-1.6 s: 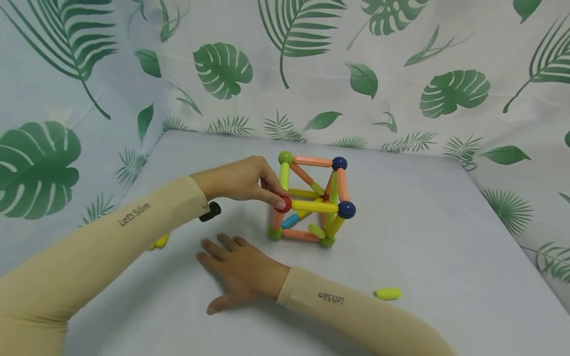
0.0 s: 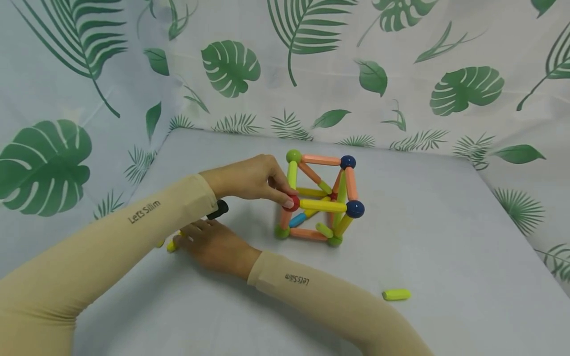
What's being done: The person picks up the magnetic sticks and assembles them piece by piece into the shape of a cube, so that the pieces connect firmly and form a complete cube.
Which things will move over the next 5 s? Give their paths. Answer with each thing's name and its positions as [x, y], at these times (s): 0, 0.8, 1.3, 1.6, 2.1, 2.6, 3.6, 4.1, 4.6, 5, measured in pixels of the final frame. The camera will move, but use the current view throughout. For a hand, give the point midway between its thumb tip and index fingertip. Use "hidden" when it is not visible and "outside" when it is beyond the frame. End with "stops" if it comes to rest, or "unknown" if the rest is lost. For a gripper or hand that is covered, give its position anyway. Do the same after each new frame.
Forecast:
long yellow magnetic stick: [175, 243] [259, 262] [303, 221] [304, 218] [307, 219] [311, 223] [308, 219] [310, 219] [311, 221] [315, 229]
left hand: [303, 204] [302, 204] [304, 203] [304, 203] [311, 209] [312, 210] [308, 210] [310, 210] [312, 213] [313, 214]
right hand: [195, 242] [271, 261] [317, 233] [318, 230] [320, 231] [332, 237] [335, 235] [336, 233] [329, 232] [336, 236]

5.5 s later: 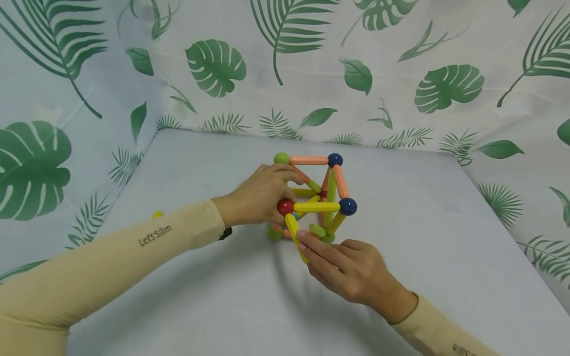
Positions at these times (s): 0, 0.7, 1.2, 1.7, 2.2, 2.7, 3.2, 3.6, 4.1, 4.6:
long yellow magnetic stick: [297, 237] [313, 228] [301, 223] [296, 217] [302, 222] stops
left hand: [303, 217] [302, 213] [298, 214] [300, 217] [306, 215] [303, 215] [302, 213] [303, 212] [304, 210] [299, 204]
right hand: [313, 251] [321, 227] [307, 232] [308, 227] [326, 237] [326, 236] [328, 236] [341, 242] [343, 234] [345, 230]

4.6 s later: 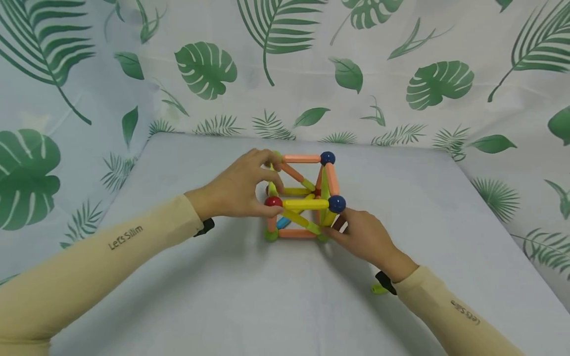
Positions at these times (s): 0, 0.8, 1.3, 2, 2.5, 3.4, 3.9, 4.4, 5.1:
short lime-green magnetic stick: [379, 289] [379, 289] [379, 289] [380, 285] [370, 223] [319, 173] stops
right hand: [338, 230] [336, 237] [339, 238] [386, 286] [375, 227] [326, 180] [327, 181] [324, 194] [314, 302]

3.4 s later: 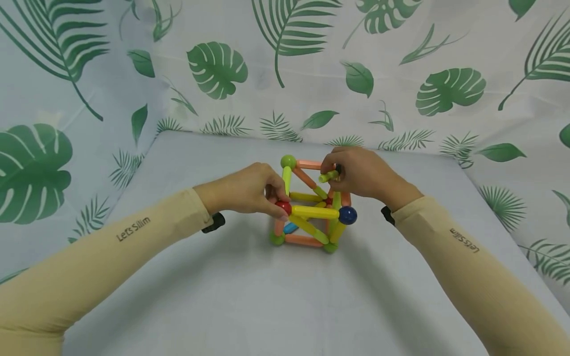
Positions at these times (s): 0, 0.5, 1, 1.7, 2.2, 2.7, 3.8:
long yellow magnetic stick: [160, 219] [160, 219] [160, 219] [160, 219] [160, 219] [160, 219] [147, 241]
left hand: [295, 214] [296, 214] [297, 209] [298, 210] [296, 209] [296, 199] [295, 194]
right hand: [335, 183] [336, 184] [334, 198] [320, 306] [317, 308] [269, 305] [168, 252]

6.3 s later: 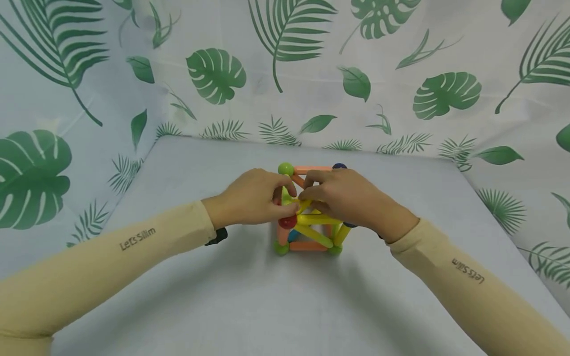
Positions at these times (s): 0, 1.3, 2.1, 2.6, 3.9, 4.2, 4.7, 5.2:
long yellow magnetic stick: [303, 205] [312, 197] [312, 196] [311, 187] [310, 183] [314, 193] stops
left hand: [305, 206] [310, 209] [310, 209] [316, 204] [303, 222] [312, 208] [314, 211] [316, 211]
right hand: [316, 207] [333, 187] [332, 189] [335, 186] [316, 192] [318, 204] [335, 172] [338, 186]

